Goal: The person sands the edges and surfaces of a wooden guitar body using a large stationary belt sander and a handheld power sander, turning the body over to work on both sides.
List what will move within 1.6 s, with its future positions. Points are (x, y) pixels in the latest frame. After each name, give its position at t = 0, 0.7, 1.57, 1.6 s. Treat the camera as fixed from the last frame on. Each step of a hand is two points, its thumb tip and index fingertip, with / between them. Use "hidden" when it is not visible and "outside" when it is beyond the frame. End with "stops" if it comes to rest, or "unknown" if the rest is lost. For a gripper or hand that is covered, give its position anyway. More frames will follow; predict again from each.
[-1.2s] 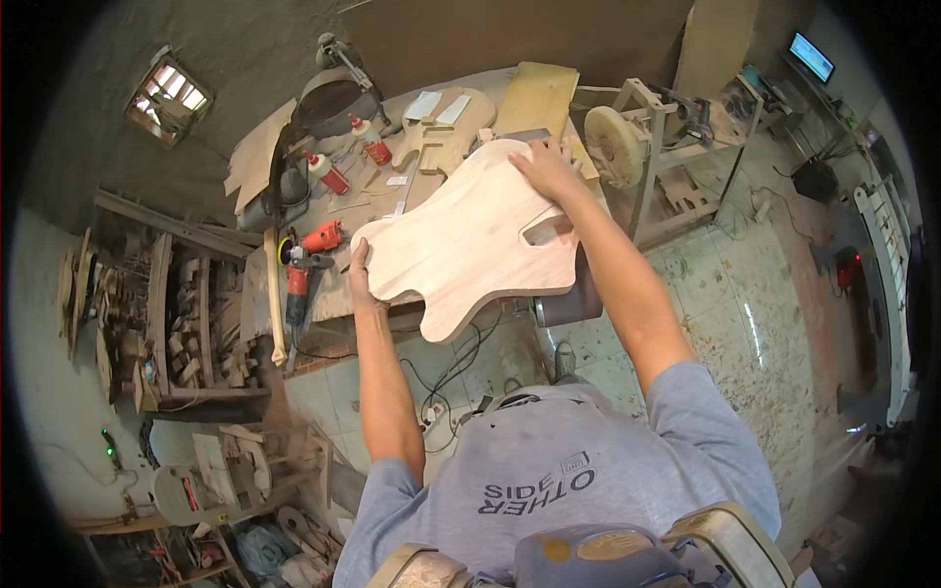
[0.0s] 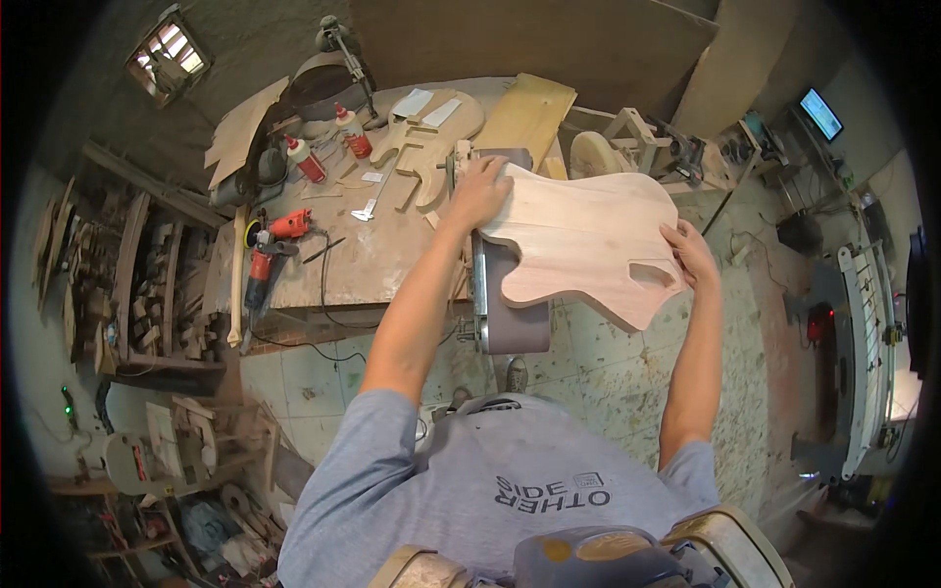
pale wooden guitar body: (585, 244) (511, 125) (524, 235) (521, 235)
left hand: (508, 181)/(502, 158) (269, 150)/(314, 106) (406, 273)/(403, 234) (405, 275)/(402, 236)
right hand: (660, 223)/(664, 219) (663, 146)/(649, 116) (598, 183)/(600, 189) (594, 181)/(598, 187)

